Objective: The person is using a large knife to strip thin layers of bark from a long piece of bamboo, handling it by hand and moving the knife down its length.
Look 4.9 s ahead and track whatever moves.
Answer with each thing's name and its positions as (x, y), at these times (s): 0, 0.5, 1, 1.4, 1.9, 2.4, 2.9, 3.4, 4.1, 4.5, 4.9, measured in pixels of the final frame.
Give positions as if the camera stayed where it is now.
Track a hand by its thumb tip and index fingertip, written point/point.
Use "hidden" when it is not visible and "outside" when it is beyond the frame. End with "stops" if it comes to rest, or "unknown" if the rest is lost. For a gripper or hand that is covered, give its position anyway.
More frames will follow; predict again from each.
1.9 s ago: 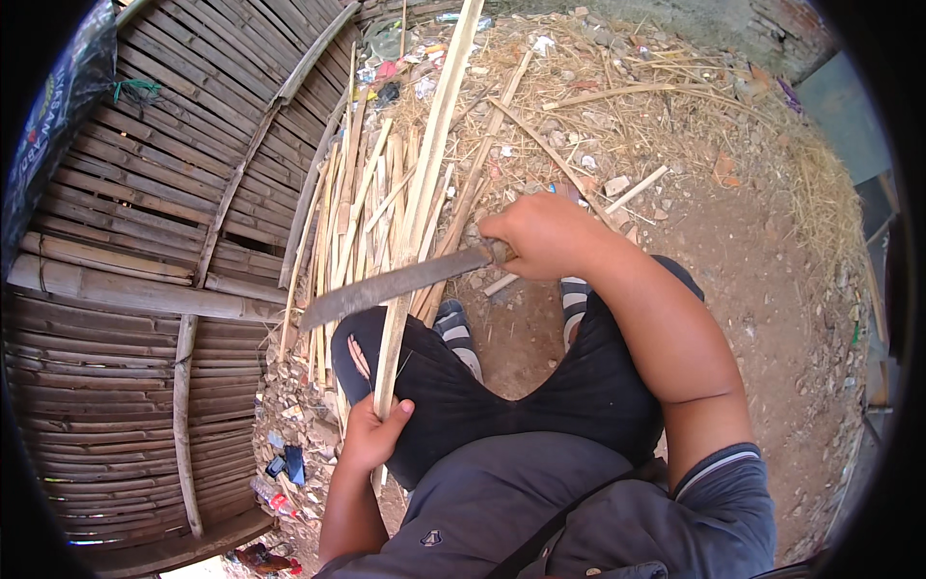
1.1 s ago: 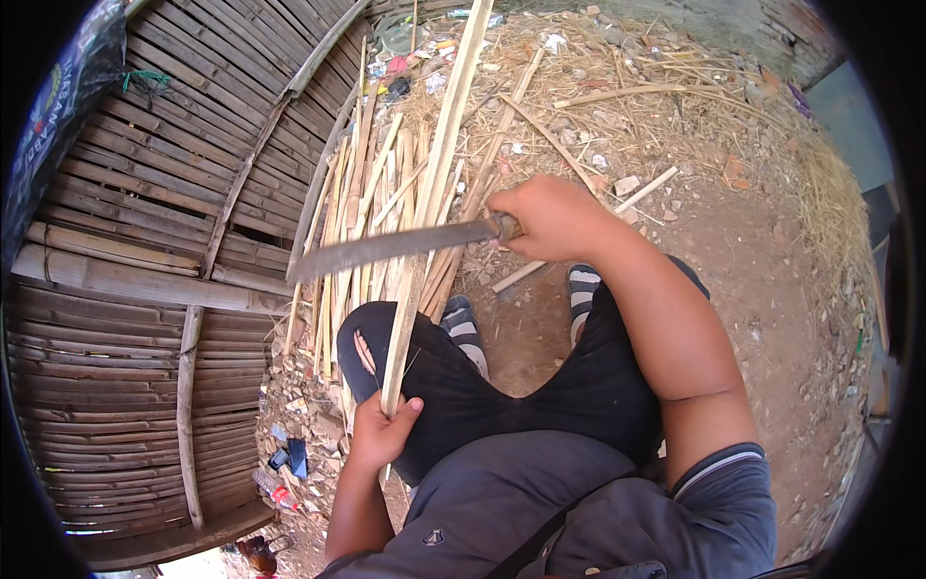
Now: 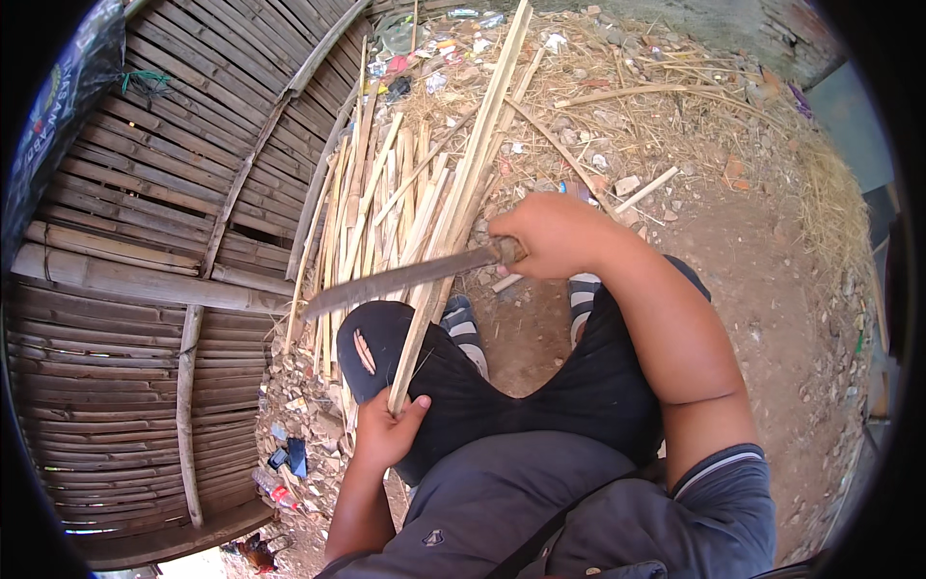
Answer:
large machete knife: (414, 274) (422, 292) (428, 227) (472, 107) (422, 257) (423, 265) (462, 142) (486, 109) (513, 82) (426, 292) (471, 139)
long pale bamboo strip: (454, 214) (455, 217) (436, 211) (438, 209) (447, 210) (454, 212) (458, 213) (452, 210) (464, 211) (462, 215) (470, 215)
right hand: (509, 263)/(512, 239) (520, 269)/(516, 247) (525, 236)/(528, 214) (539, 181)/(549, 165) (518, 250)/(519, 224) (517, 258)/(519, 235) (544, 199)/(555, 181) (558, 181)/(564, 159) (562, 170)/(572, 145) (520, 274)/(518, 245) (549, 198)/(557, 178)

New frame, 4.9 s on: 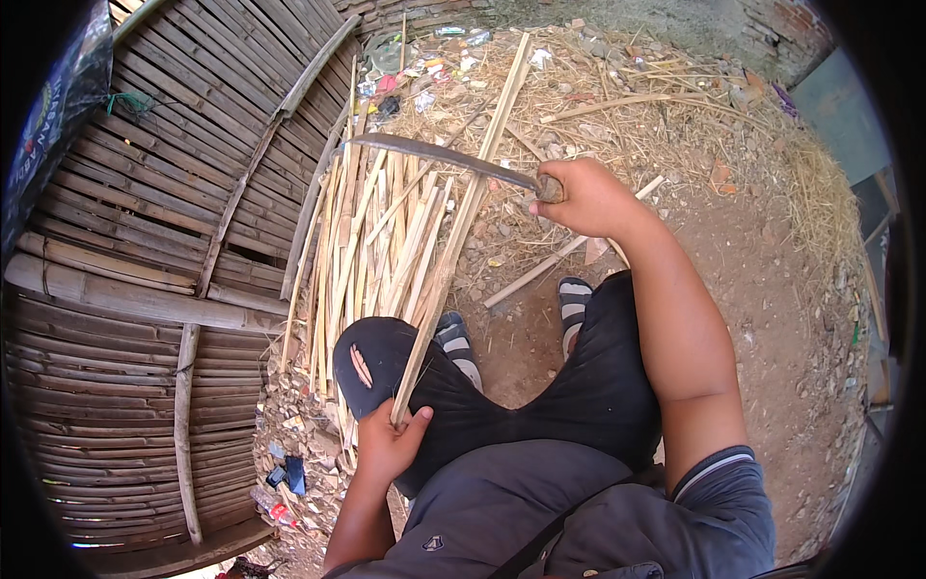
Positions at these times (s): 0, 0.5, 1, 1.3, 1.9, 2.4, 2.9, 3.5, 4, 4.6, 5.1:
large machete knife: (457, 159) (475, 132) (417, 243) (412, 253) (416, 272) (438, 172) (461, 125) (459, 136) (410, 301) (413, 305) (453, 153)
long pale bamboo strip: (459, 233) (445, 231) (416, 229) (418, 224) (432, 227) (428, 222) (428, 222) (426, 224) (434, 227) stops
right hand: (534, 214)/(541, 194) (538, 203)/(545, 176) (515, 252)/(514, 231) (514, 258)/(508, 236) (506, 266)/(508, 241) (525, 216)/(532, 196) (531, 192)/(540, 170) (535, 197)/(541, 176) (499, 269)/(503, 245) (502, 280)/(497, 255) (537, 205)/(542, 186)

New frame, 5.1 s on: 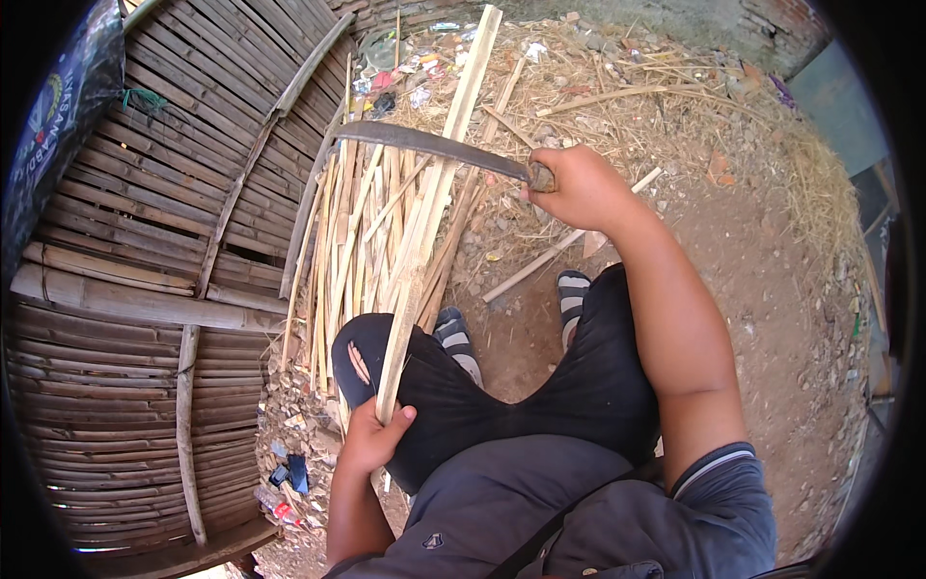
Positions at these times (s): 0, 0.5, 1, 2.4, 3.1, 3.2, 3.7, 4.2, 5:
large machete knife: (446, 148) (474, 112) (410, 288) (417, 261) (418, 262) (436, 194) (408, 282) (436, 164) (416, 287)
right hand: (532, 198)/(536, 179) (541, 177)/(551, 160) (506, 262)/(500, 239) (512, 256)/(510, 229) (515, 255)/(513, 232) (526, 224)/(527, 199) (500, 265)/(496, 243) (524, 209)/(531, 189) (511, 260)/(504, 240)

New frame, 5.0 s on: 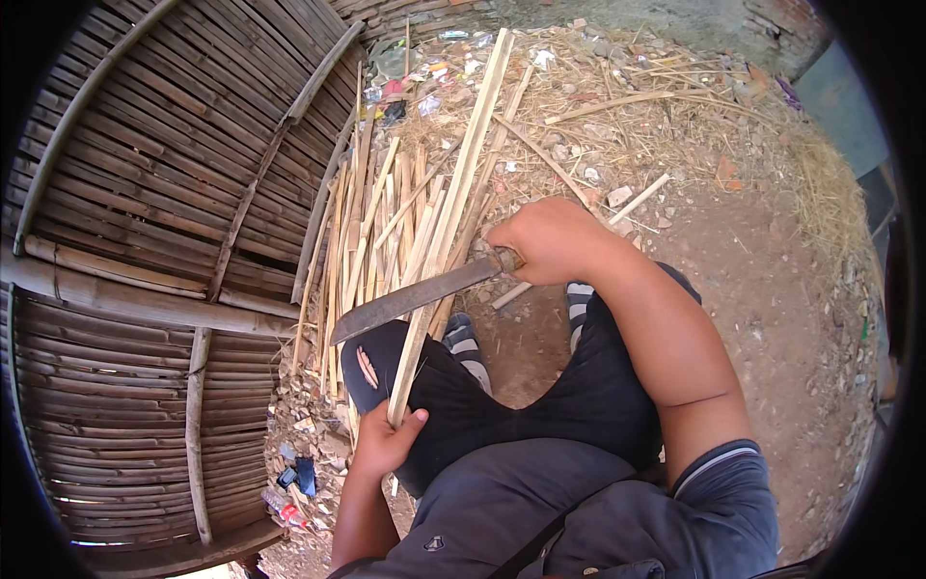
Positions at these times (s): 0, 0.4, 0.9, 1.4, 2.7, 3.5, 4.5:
large machete knife: (425, 291) (464, 161) (479, 121) (433, 217) (429, 292) (453, 197) (451, 186)
right hand: (519, 266)/(512, 245) (541, 212)/(548, 192) (542, 186)/(553, 167) (524, 234)/(525, 215) (517, 267)/(518, 245) (545, 224)/(544, 204) (537, 223)/(541, 204)

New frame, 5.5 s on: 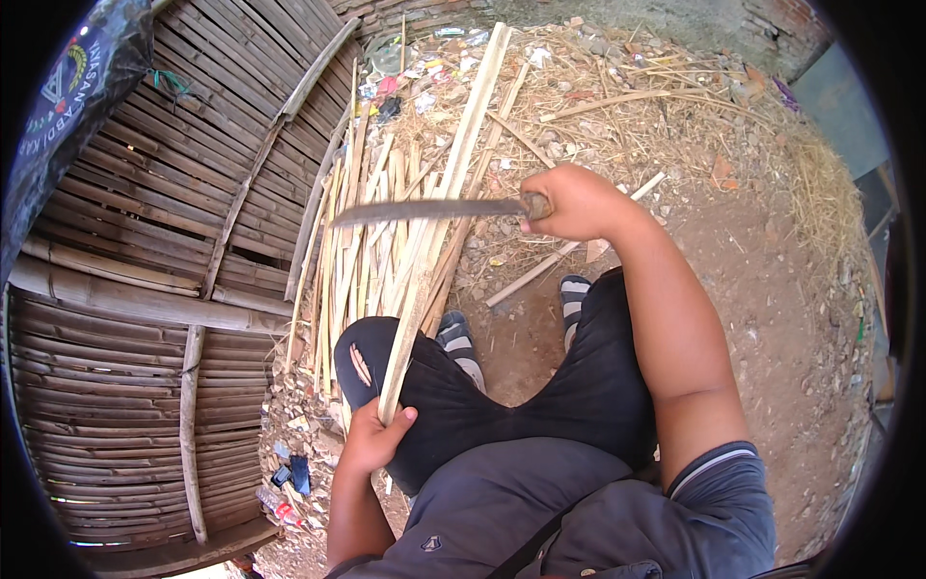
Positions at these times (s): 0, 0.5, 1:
large machete knife: (441, 208) (436, 242) (480, 124)
right hand: (529, 231)/(533, 211) (525, 244)/(530, 220) (549, 188)/(555, 165)

